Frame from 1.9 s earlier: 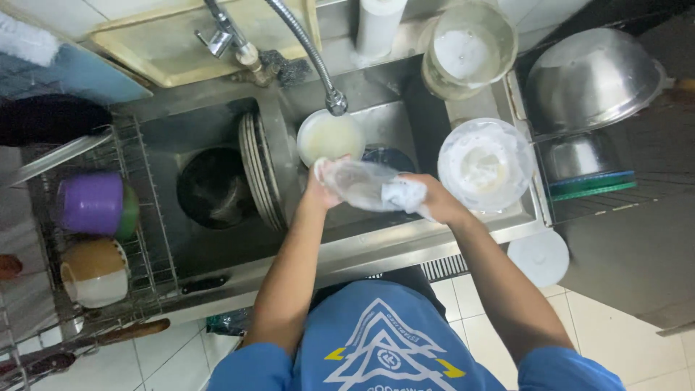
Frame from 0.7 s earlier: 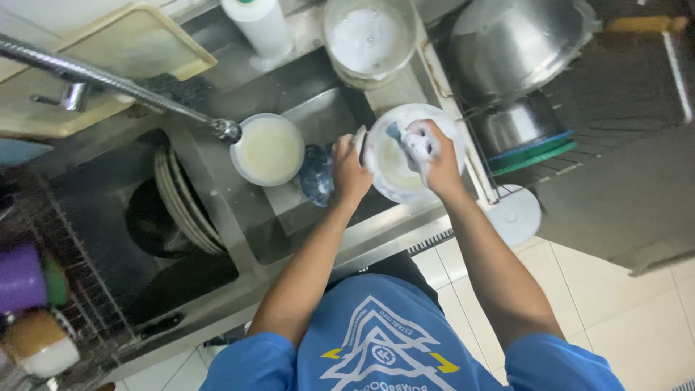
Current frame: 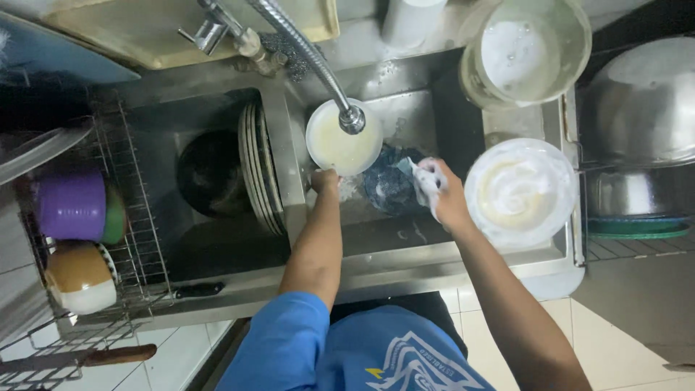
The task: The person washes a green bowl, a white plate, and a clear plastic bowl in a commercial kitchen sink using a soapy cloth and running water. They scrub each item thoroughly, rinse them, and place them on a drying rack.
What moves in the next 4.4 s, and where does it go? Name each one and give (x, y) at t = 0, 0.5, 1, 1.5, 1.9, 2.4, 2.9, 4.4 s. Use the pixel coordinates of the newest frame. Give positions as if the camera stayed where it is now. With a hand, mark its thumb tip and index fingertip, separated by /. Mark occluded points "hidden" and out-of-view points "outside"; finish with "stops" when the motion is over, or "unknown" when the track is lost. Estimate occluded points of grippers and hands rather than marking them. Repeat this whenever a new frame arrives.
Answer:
clear plastic bowl: (344, 137) (345, 136) (343, 131) (344, 135) (346, 170) (340, 186) (366, 201) (377, 181)
soapy blue cloth: (424, 180) (414, 186) (417, 196) (414, 199) (377, 185) (361, 189) (386, 165) (361, 199)
left hand: (337, 172)/(337, 177) (343, 176)/(346, 178) (340, 172)/(338, 173) (329, 170)/(324, 171) (330, 182)/(322, 179) (321, 198)/(307, 184) (329, 200)/(323, 186) (331, 176)/(329, 164)
right hand: (417, 173)/(415, 169) (408, 177)/(406, 176) (411, 188)/(409, 186) (404, 190)/(405, 185) (374, 177)/(373, 168) (366, 193)/(364, 176) (399, 178)/(393, 167) (376, 207)/(351, 177)

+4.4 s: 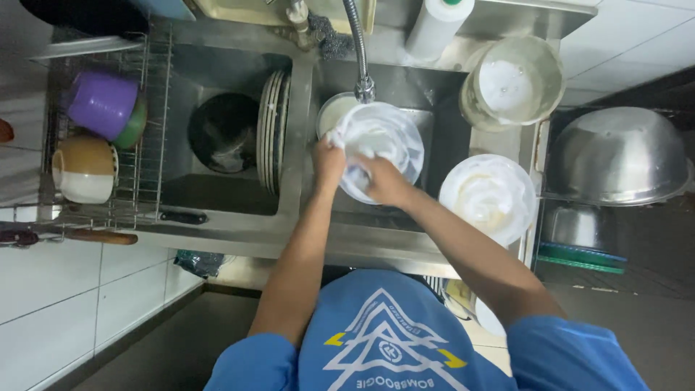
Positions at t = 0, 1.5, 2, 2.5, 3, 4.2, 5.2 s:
clear plastic bowl: (377, 151) (378, 163) (381, 166) (376, 149) (383, 159) (463, 190) (482, 200)
soapy blue cloth: (358, 171) (411, 133) (408, 121) (404, 136) (422, 129) (501, 174) (404, 171)
left hand: (339, 139)/(339, 133) (346, 151)/(339, 143) (349, 146)/(348, 143) (342, 133)/(352, 140) (343, 149)/(343, 151) (432, 158)/(429, 155) (335, 149)/(323, 156)
right hand: (369, 181)/(354, 150) (400, 144)/(400, 131) (399, 139)/(397, 120) (392, 166)/(387, 138) (424, 132)/(427, 109) (498, 173)/(494, 157) (396, 160)/(400, 152)

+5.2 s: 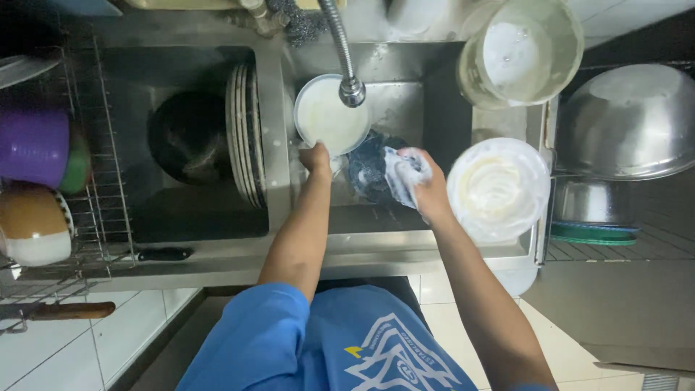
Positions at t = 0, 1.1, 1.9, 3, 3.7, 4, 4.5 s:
clear plastic bowl: (332, 115) (354, 145) (374, 169) (411, 140) (418, 125) (422, 148) (387, 164)
soapy blue cloth: (405, 175) (386, 141) (366, 182) (504, 36) (506, 53) (403, 117) (366, 130)
left hand: (319, 140)/(308, 148) (331, 151)/(319, 136) (337, 158)/(336, 134) (358, 120)/(370, 115) (364, 115)/(370, 111) (369, 123)/(373, 117) (341, 128)/(340, 122)
right hand: (394, 164)/(397, 153) (374, 150)/(387, 125) (369, 186)/(363, 163) (515, 54)/(528, 21) (514, 64)/(512, 29) (397, 145)/(395, 105) (375, 144)/(365, 111)

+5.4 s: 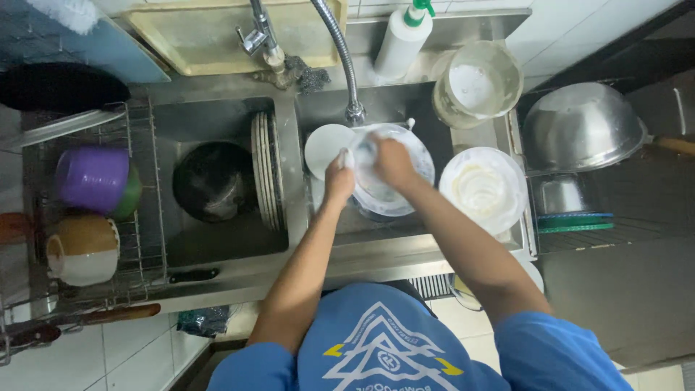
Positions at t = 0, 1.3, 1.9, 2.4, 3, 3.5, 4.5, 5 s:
clear plastic bowl: (390, 169) (378, 169) (383, 174) (377, 173) (381, 172) (386, 185) (478, 178) (482, 181)
soapy blue cloth: (369, 152) (425, 121) (381, 156) (383, 147) (359, 182) (374, 171) (531, 203) (539, 202)
left hand: (347, 154)/(346, 149) (347, 160)/(341, 154) (356, 146)/(360, 145) (356, 156)/(361, 153) (349, 161)/(354, 157) (356, 158)/(357, 167) (438, 153)/(427, 134) (432, 185)/(440, 152)
right hand: (378, 167)/(369, 142) (411, 125)/(417, 113) (363, 177)/(363, 156) (382, 171)/(370, 150) (364, 196)/(353, 188) (375, 173)/(372, 169) (516, 203)/(521, 196) (523, 209)/(525, 193)

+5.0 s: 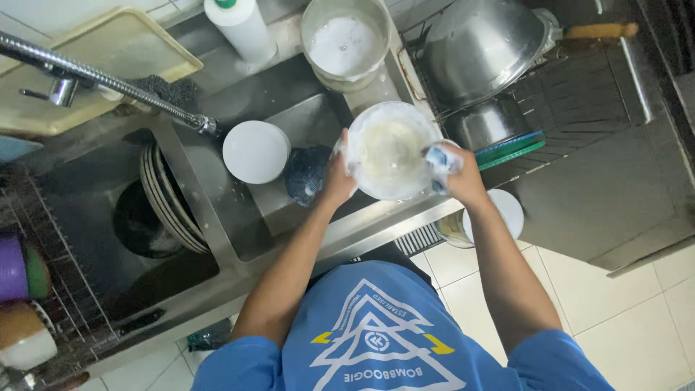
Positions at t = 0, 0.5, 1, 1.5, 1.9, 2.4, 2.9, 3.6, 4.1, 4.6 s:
soapy blue cloth: (440, 163) (416, 128) (374, 26) (359, 33) (343, 39) (318, 146) (320, 168) (321, 189) stops
small white plate: (256, 151) (256, 151) (256, 151) (256, 151) (267, 152) (282, 158) (270, 153) stops
left hand: (353, 167)/(345, 132) (362, 172)/(349, 156) (266, 162)/(266, 156) (265, 169)/(268, 166) (265, 158)/(259, 162) (281, 175)/(281, 188) (258, 179)/(266, 187) (272, 178)/(273, 183) (268, 175)/(266, 179) (268, 177)/(266, 179)
right hand: (427, 175)/(423, 159) (401, 126)/(401, 114) (363, 28)/(368, 27) (359, 40)/(351, 16) (336, 20)/(332, 14) (296, 137)/(291, 128) (299, 159)/(299, 149) (303, 182)/(305, 172) stops

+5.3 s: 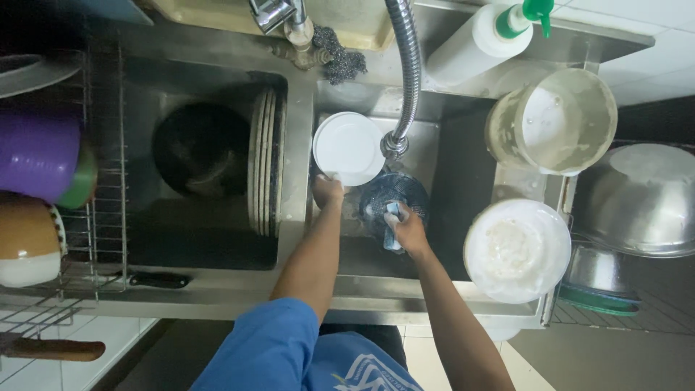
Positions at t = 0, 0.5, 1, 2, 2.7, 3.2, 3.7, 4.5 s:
clear plastic bowl: (517, 251) (517, 251) (517, 251) (517, 251) (517, 251) (512, 237) (528, 242) (367, 168)
soapy blue cloth: (393, 225) (473, 159) (540, 99) stops
small white plate: (351, 149) (344, 146) (341, 135) stops
chrome faucet handle: (271, 13) (271, 13) (259, 6) outside stops
left hand: (335, 178)/(332, 180) (348, 151)/(345, 146) outside (407, 116)/(398, 97) (421, 158)/(418, 152) (470, 212)/(464, 194) (476, 210)/(468, 191) (327, 133)/(329, 126)
right hand: (385, 216)/(388, 202) (474, 147)/(496, 127) (431, 131)/(421, 130) (375, 108)/(377, 97) (449, 178)/(446, 168) (513, 250)/(544, 246) (549, 251)/(572, 250) (400, 168)/(416, 148)

